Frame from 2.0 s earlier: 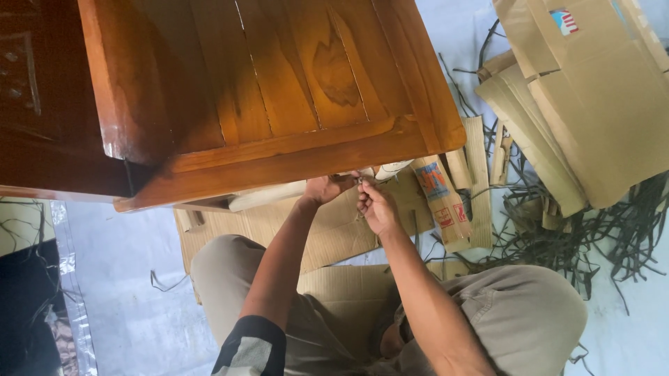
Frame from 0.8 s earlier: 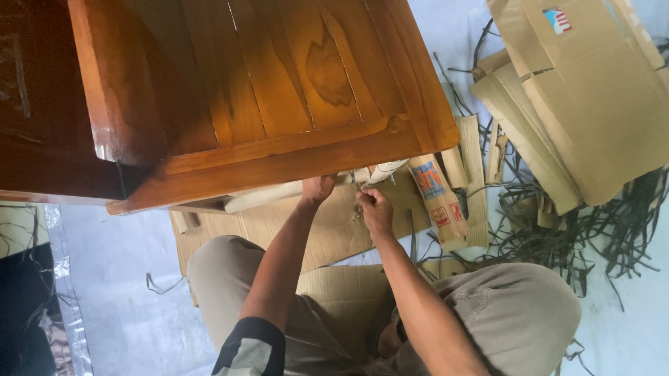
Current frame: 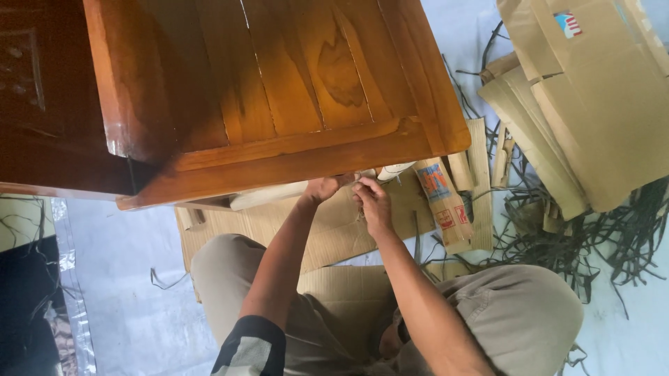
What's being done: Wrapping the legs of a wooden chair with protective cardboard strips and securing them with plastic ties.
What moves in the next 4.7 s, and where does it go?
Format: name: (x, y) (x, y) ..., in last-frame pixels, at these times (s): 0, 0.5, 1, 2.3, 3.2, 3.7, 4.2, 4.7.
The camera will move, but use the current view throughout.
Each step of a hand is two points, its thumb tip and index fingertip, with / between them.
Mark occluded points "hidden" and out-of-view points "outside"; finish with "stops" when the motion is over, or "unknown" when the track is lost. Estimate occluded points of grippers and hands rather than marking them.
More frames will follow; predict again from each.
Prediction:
right hand: (356, 186)/(359, 179) (358, 183)/(360, 180) (357, 184)/(364, 185) (355, 183)/(357, 179) (357, 188)/(361, 182) (356, 195)/(359, 194) (355, 198)/(357, 196) (348, 207)/(349, 207)

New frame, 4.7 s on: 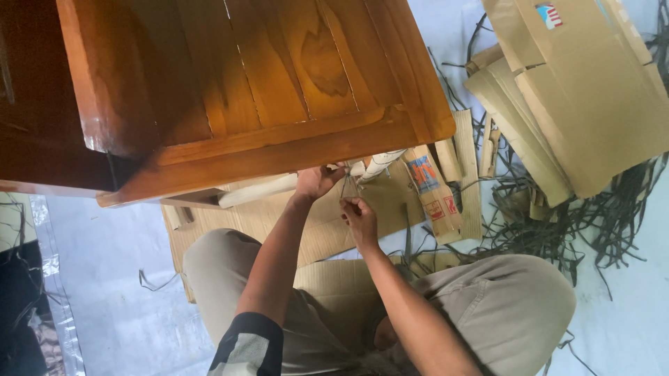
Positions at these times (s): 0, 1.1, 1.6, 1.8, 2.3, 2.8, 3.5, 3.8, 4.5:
black plastic tie: hidden hidden (431, 252) (418, 253) (403, 249) (377, 213) (326, 207) (331, 206) (324, 209)
left hand: (346, 171)/(341, 167) (389, 258)/(387, 256) (377, 268)/(378, 262) (377, 268)/(379, 263) (392, 257)/(391, 256) (386, 224)/(382, 227) (316, 196)/(318, 203) (336, 218)/(339, 223) (307, 186)/(306, 174)
right hand: (340, 203)/(342, 203) (388, 249)/(387, 247) (449, 256)/(445, 251) (435, 259)/(431, 255) (412, 244)/(411, 239) (388, 237)/(390, 227) (375, 234)/(376, 227) (340, 220)/(341, 213) (333, 219)/(334, 221)

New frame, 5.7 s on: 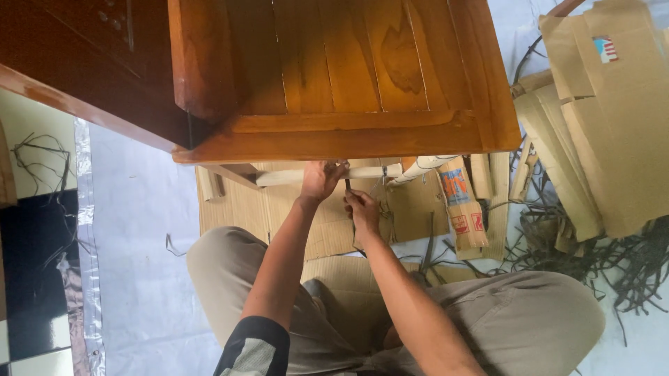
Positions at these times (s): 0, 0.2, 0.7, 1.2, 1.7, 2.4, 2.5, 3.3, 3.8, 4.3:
black plastic tie: (348, 185) (348, 184) (348, 167) (347, 166) (345, 181) (347, 181) (348, 180) (351, 182) (354, 177) (351, 175)
right hand: (346, 193)/(348, 192) (349, 192)/(348, 196) (350, 159)/(348, 164) (372, 149)/(360, 160) (348, 182)/(355, 168) (343, 188)/(345, 188) (344, 192)/(344, 193) (352, 189)/(347, 185) (358, 177)/(358, 176) (352, 181)/(352, 178)

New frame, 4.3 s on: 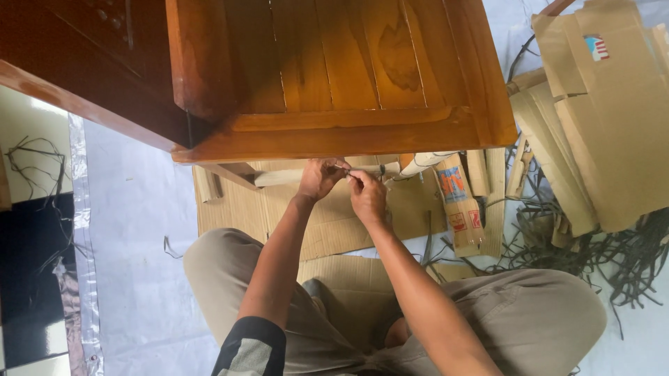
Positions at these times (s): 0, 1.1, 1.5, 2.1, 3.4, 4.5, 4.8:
left hand: (347, 173)/(350, 168) (340, 162)/(335, 169) (337, 156)/(333, 165) (342, 156)/(343, 166) (344, 172)/(347, 173) (344, 172)/(346, 168) (344, 172)/(347, 167)

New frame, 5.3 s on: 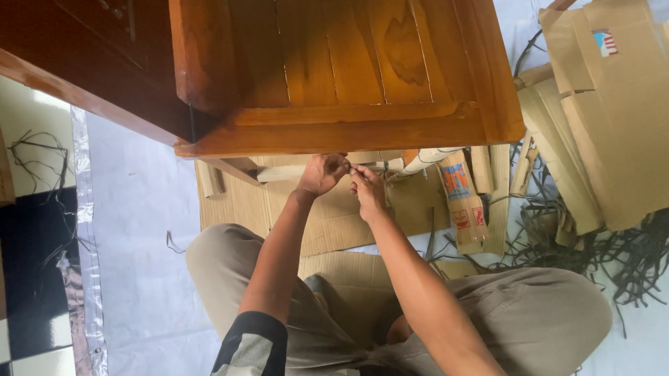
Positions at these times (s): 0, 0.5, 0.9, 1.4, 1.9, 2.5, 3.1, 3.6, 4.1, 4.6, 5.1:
black plastic tie: (350, 166) (350, 167) (352, 172) (351, 173) (346, 172) (337, 169) stops
left hand: (348, 168)/(349, 167) (348, 164)/(346, 166) (348, 162)/(347, 163) (348, 162)/(344, 163) (355, 176)/(346, 160) (357, 172)/(350, 153) (414, 227)/(416, 212) (397, 259)/(401, 250) (398, 259)/(401, 249) (405, 263)/(409, 254) (410, 258)/(413, 251)
right hand: (352, 170)/(350, 165) (351, 173)/(352, 170) (352, 187)/(351, 188) (352, 194)/(350, 198) (365, 216)/(362, 221) (374, 231)/(373, 231) (402, 247)/(401, 246) (426, 255)/(425, 252) (415, 256)/(411, 246) (450, 264)/(454, 261) (445, 266)/(457, 258)

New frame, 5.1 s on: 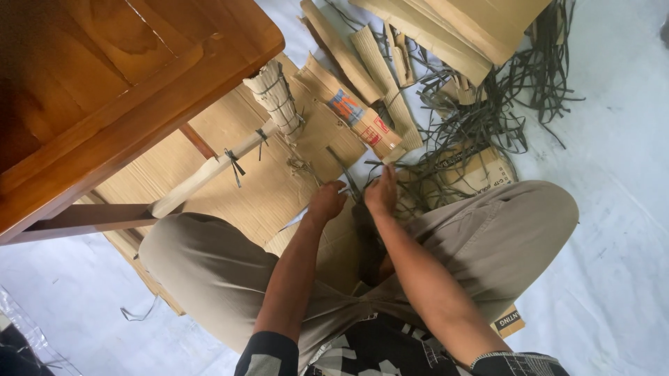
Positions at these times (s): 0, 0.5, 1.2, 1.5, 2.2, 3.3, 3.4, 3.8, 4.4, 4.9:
black plastic tie: (368, 182) (326, 187) (296, 171) (259, 185) (228, 197) (219, 211) (218, 211) (212, 206) (183, 183) (192, 187)
left hand: (343, 194)/(344, 186) (320, 173)/(321, 177) (296, 199)/(296, 195) (271, 214)/(272, 212) (191, 188)/(187, 183) (190, 182)/(191, 174) (189, 182)/(190, 174) (189, 181)/(189, 181) (190, 185)/(189, 188) (192, 187)/(187, 187)
right hand: (377, 180)/(384, 167) (323, 195)/(320, 191) (293, 183)/(301, 180) (264, 192)/(266, 192) (232, 208)/(233, 203) (206, 193)/(201, 186) (204, 192)/(200, 187) (200, 197)/(203, 195) (179, 175)/(187, 178) (180, 170)/(191, 171)

